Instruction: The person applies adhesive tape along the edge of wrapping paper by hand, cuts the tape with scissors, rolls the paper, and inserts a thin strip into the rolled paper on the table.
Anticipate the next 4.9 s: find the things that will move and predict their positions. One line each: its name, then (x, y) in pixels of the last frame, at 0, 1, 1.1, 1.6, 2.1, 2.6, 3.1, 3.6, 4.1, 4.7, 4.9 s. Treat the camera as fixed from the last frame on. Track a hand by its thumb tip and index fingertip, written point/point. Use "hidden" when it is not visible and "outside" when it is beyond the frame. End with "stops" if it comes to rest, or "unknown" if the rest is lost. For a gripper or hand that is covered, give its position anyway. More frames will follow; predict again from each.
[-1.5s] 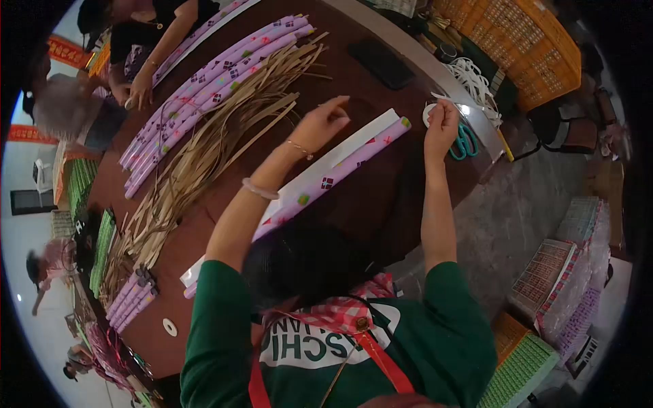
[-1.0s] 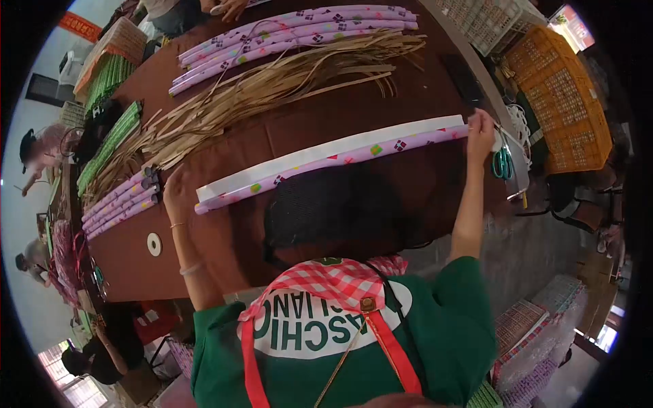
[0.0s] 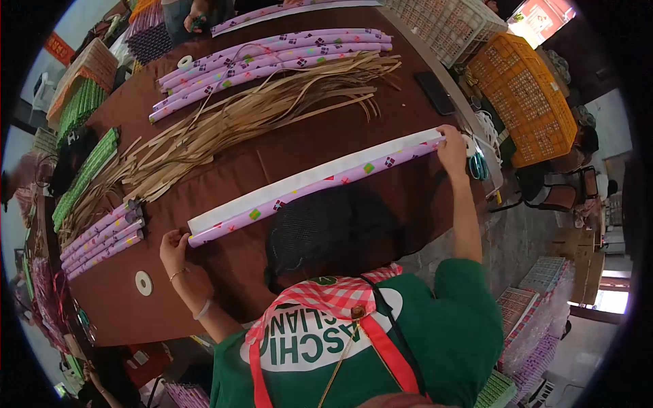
left hand: (185, 234)/(177, 232) (192, 225)/(188, 227) (193, 225)/(190, 226) (192, 208)/(191, 212) stops
right hand: (442, 140)/(439, 130) (397, 166)/(393, 149) (399, 165)/(396, 149) (403, 154)/(402, 139) (330, 150)/(329, 143) (311, 162)/(314, 159) (311, 160)/(315, 157) (338, 145)/(340, 144) (365, 138)/(367, 136) (429, 125)/(428, 125) (442, 122)/(442, 121)

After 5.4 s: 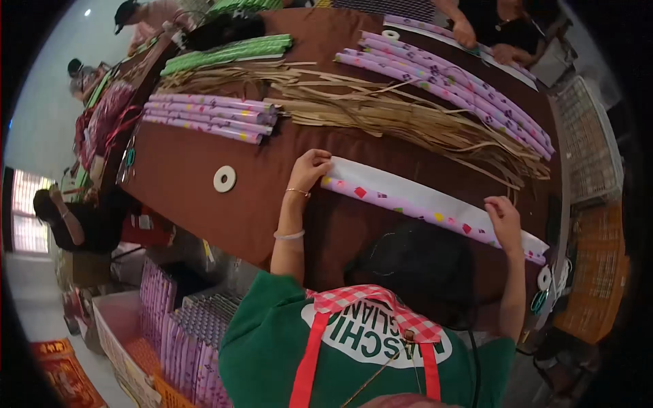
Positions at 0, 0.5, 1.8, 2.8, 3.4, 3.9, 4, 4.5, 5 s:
purple patterned wrapping paper roll: (433, 207) (430, 205) (442, 210) (441, 210) (443, 210) (440, 208) (439, 213) (439, 210) (448, 210)
white tape backing strip: hidden hidden hidden hidden hidden (362, 162) (376, 166) hidden hidden
right hand: (490, 205)/(489, 202) (334, 161)/(337, 158) (332, 161)/(337, 160) (331, 161)/(337, 160) (331, 165)/(335, 161) (372, 160)/(374, 164) (391, 166)/(393, 170) (518, 230)/(516, 235) (369, 194)/(380, 191)

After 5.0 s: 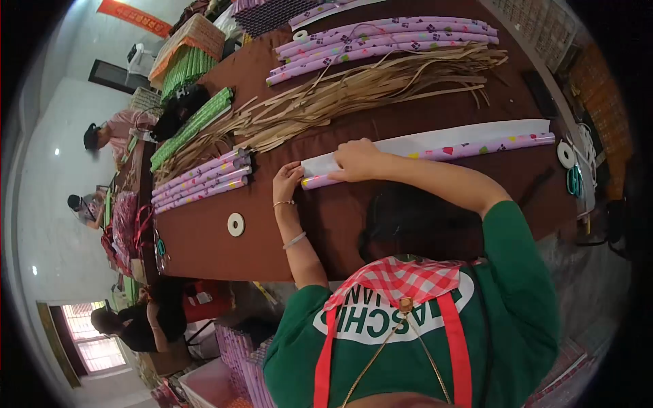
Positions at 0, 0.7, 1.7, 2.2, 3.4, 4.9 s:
purple patterned wrapping paper roll: (428, 147) (430, 151) (432, 155) (450, 151) (425, 157) (435, 158)
teal-handled scissors: (574, 178) (574, 178) (574, 178) (574, 178) hidden (480, 174)
white tape backing strip: hidden (554, 140) (532, 142) (532, 142) hidden hidden
left hand: (301, 167)/(298, 163) (300, 168)/(297, 163) (350, 188)/(346, 174) (352, 189)/(349, 170) (417, 153)/(417, 140) (442, 131)/(445, 127)
right hand: (339, 173)/(348, 166) (586, 147)/(590, 147) (475, 165)/(475, 149) (505, 163)/(506, 152) (574, 202)/(572, 196) (484, 182)/(497, 173)

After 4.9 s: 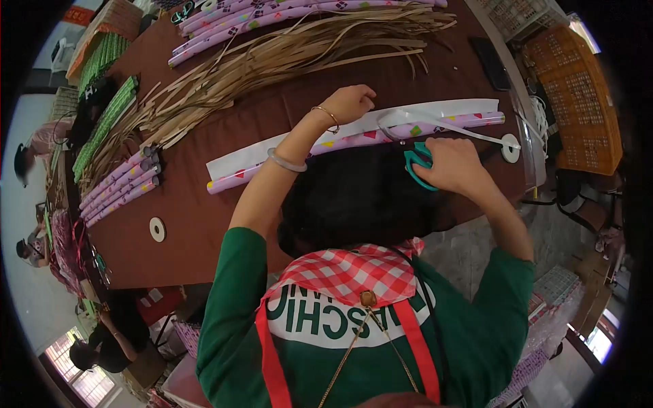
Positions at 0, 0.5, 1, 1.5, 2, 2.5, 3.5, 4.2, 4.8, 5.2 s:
teal-handled scissors: (414, 156) (409, 137) stops
right hand: (419, 165)/(435, 154) (418, 149)/(438, 140) (416, 147)/(437, 138) (416, 147)/(437, 139) (415, 148)/(436, 143) (415, 150)/(432, 141) (416, 149)/(436, 142) (414, 151)/(431, 141) stops

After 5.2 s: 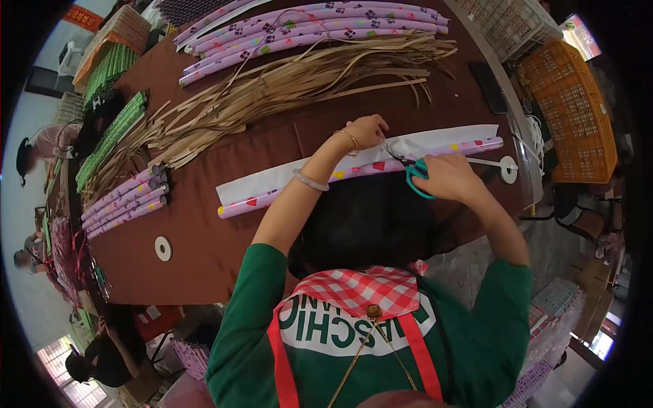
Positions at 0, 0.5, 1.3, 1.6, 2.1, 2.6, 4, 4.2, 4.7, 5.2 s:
purple patterned wrapping paper roll: (363, 161) (365, 161) (365, 157) (372, 153) (367, 156) (369, 154) (362, 155) (363, 153) (347, 157) (357, 156)
teal-handled scissors: (412, 167) (418, 168) (524, 170) (524, 174) (523, 179) stops
left hand: (379, 139)/(383, 131) (379, 141)/(385, 132) (377, 140)/(381, 128) (379, 140)/(381, 125) (380, 142)/(379, 123) (361, 118)/(358, 111) (282, 205)/(278, 187) (283, 204)/(279, 186) (279, 211)/(271, 194) (257, 251)/(253, 245)
right hand: (416, 180)/(434, 172) (423, 180)/(440, 170) (522, 177)/(532, 182) (514, 170)/(519, 169) (418, 170)/(415, 157) (415, 169)/(412, 157) (530, 139)/(527, 136) (533, 141)/(530, 138) (452, 123)/(453, 115) (255, 111)/(253, 104)

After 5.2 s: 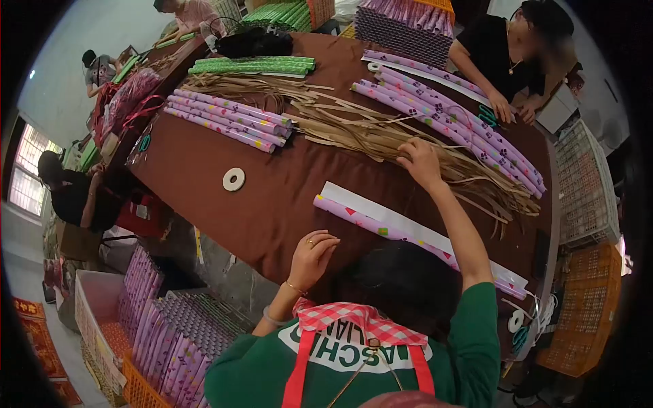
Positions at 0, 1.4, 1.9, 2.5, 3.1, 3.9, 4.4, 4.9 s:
thin tan strip: hidden (452, 311) (427, 263) (421, 293) (411, 236) (440, 263) (447, 267) (454, 264)
left hand: (332, 248)/(336, 241) (373, 258)/(375, 256) (349, 225)/(351, 232) (337, 222)/(339, 225) (322, 190)/(321, 191) (335, 205)/(335, 208) (332, 204)/(332, 206) (329, 201)/(329, 204)
right hand: (402, 157)/(405, 152) (509, 359)/(502, 359) (485, 289)/(478, 301) (520, 372)/(514, 374) (497, 277)/(497, 283) (517, 282)/(519, 280) (550, 312)/(549, 316) (502, 303)/(504, 301)

